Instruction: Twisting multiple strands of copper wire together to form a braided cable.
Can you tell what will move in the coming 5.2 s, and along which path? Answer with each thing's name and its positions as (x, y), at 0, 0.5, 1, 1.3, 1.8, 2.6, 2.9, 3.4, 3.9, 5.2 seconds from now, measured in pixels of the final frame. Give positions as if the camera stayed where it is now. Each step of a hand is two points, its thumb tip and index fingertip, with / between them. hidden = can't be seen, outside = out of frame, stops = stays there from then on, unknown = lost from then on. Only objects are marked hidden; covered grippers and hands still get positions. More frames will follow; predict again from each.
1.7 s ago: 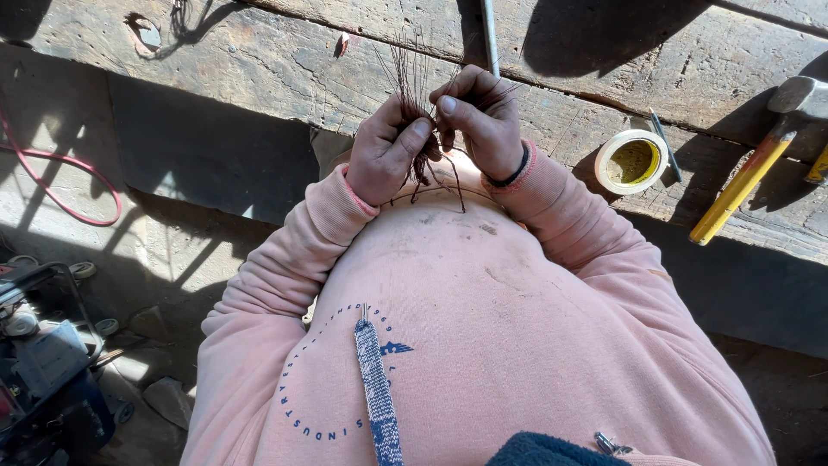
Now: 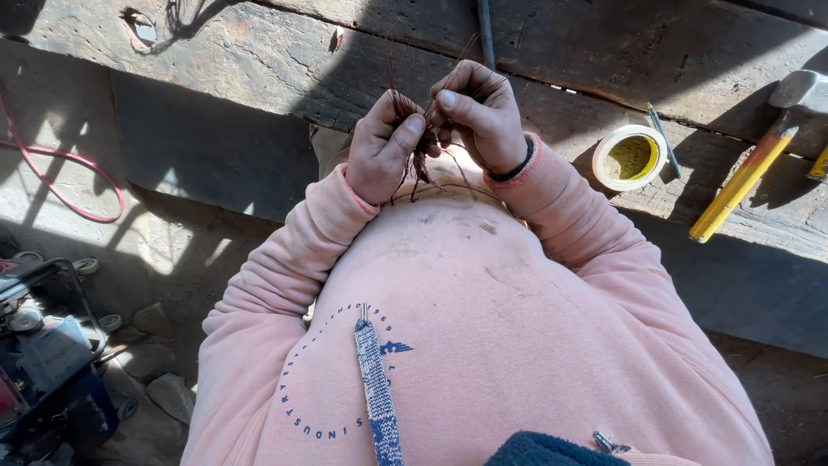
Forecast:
bundle of copper wire strands: (413, 118) (420, 120) (424, 120) (423, 121) (425, 117) (423, 116) (420, 126) (423, 121) (431, 122) (453, 123)
left hand: (417, 120)/(423, 122) (420, 122)/(429, 118) (422, 121)/(427, 121) (423, 122)/(428, 120) (434, 123)/(439, 121) (430, 119)/(437, 115) (433, 132)/(439, 120) (438, 117)/(444, 110) (447, 123)/(443, 114) (475, 126)/(475, 119)
right hand: (447, 96)/(443, 93) (456, 101)/(452, 97) (457, 101)/(453, 93) (459, 103)/(459, 90) (453, 101)/(446, 76) (463, 103)/(463, 95) (493, 101)/(495, 92) (464, 138)/(459, 118) (462, 122)/(465, 103) (492, 144)/(493, 124)

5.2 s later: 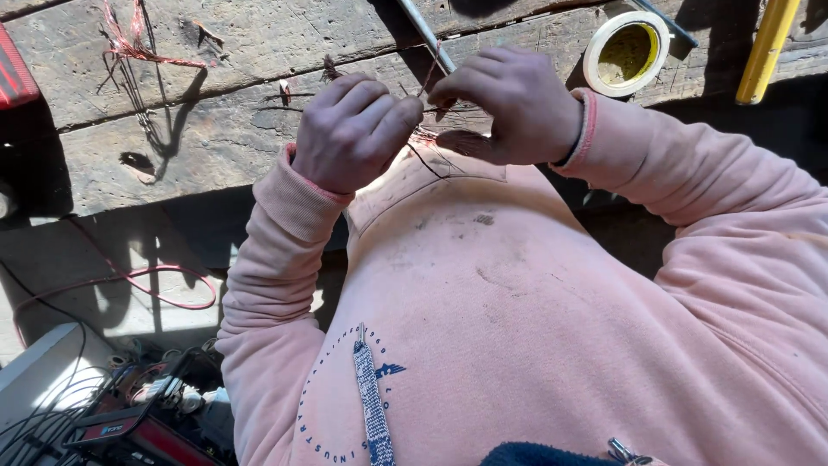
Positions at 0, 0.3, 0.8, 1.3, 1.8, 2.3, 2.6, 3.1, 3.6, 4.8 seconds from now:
bundle of copper wire strands: (395, 119) (395, 128) (394, 129) (395, 128) (386, 127) (382, 133) (389, 129) (384, 129) (382, 129) (386, 135)
left hand: (419, 111)/(415, 104) (419, 118)/(416, 111) (409, 116)/(412, 111) (412, 114)/(411, 112) (404, 116)/(399, 114) (398, 115)/(395, 114) (404, 115)/(402, 116) (398, 117)/(393, 112) (393, 117)/(388, 113) (401, 122)/(394, 119)
right hand: (443, 122)/(436, 100) (450, 121)/(448, 123) (450, 126)/(451, 110) (456, 118)/(453, 100) (454, 127)/(462, 87) (460, 127)/(468, 76) (452, 124)/(463, 106) (461, 123)/(463, 113) (458, 126)/(471, 102) (471, 134)/(478, 120)

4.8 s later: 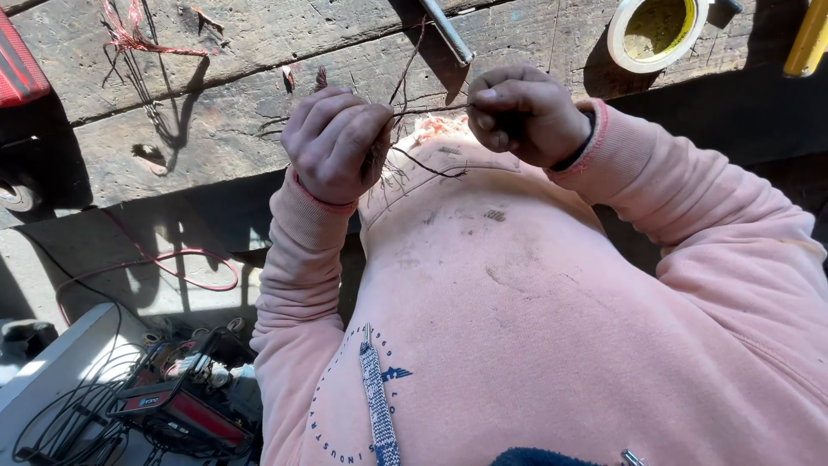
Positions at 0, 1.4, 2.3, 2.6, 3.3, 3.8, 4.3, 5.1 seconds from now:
bundle of copper wire strands: (378, 127) (368, 122) (361, 123) (361, 122) (375, 124) (367, 110) (365, 102) (371, 75)
left hand: (392, 112)/(385, 109) (379, 124)/(384, 91) (382, 115)/(388, 99) (387, 107)/(391, 97) (395, 128)/(396, 107) (376, 106)/(378, 89) (382, 110)/(378, 92) (373, 106)/(355, 67)
right hand: (468, 122)/(476, 106) (446, 96)/(419, 53) (420, 204)/(391, 98) (392, 186)/(374, 98) (402, 77)/(405, 44) (417, 119)/(402, 93) unknown

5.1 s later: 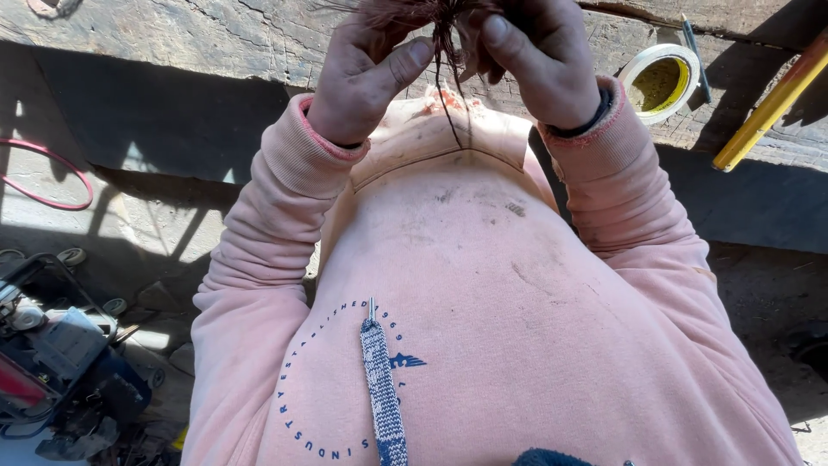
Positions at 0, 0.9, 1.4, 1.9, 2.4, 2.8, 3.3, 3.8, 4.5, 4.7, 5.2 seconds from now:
bundle of copper wire strands: (440, 21) (435, 37) (446, 76) (470, 89) (467, 93) (459, 85) (454, 81) stops
left hand: (421, 55)/(424, 2) (422, 35)/(443, 15) (468, 85)/(480, 84) (479, 96)/(481, 114) (477, 106)/(478, 106) (464, 89)/(484, 81) (459, 83)/(481, 83) (459, 82)/(481, 87) (457, 83)/(481, 80) (458, 84)/(480, 84) (455, 79)/(477, 74)
right hand: (498, 29)/(480, 16) (445, 113)/(438, 64) (472, 50)/(474, 35) (533, 0)/(524, 17) (485, 81)/(488, 59) (496, 66)/(497, 69) (496, 61)/(491, 54) (496, 60)/(487, 40) (497, 58)/(488, 47) (496, 58)/(488, 51) (501, 46)/(505, 34)

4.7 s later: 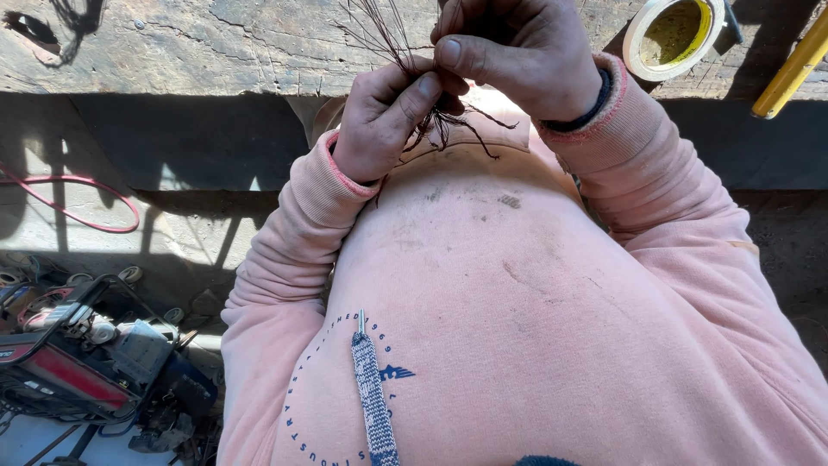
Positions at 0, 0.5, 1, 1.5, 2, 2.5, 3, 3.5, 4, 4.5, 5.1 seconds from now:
left hand: (429, 81)/(455, 76) (426, 77)/(450, 67) (441, 89)/(459, 73) (450, 92)/(455, 95) (436, 82)/(457, 71) (445, 90)/(454, 91) (439, 86)/(455, 101) (429, 84)/(454, 99) (426, 75)/(453, 87) (430, 75)/(459, 80) (431, 79)/(458, 83)
right hand: (454, 53)/(449, 45) (457, 40)/(461, 25) (452, 58)/(445, 0) (437, 70)/(441, 57) (453, 56)/(458, 39) (430, 78)/(420, 43) (436, 60)/(436, 52) (435, 56)/(440, 53) (440, 48)/(440, 40) (445, 38)/(444, 20) (441, 37)/(431, 20)

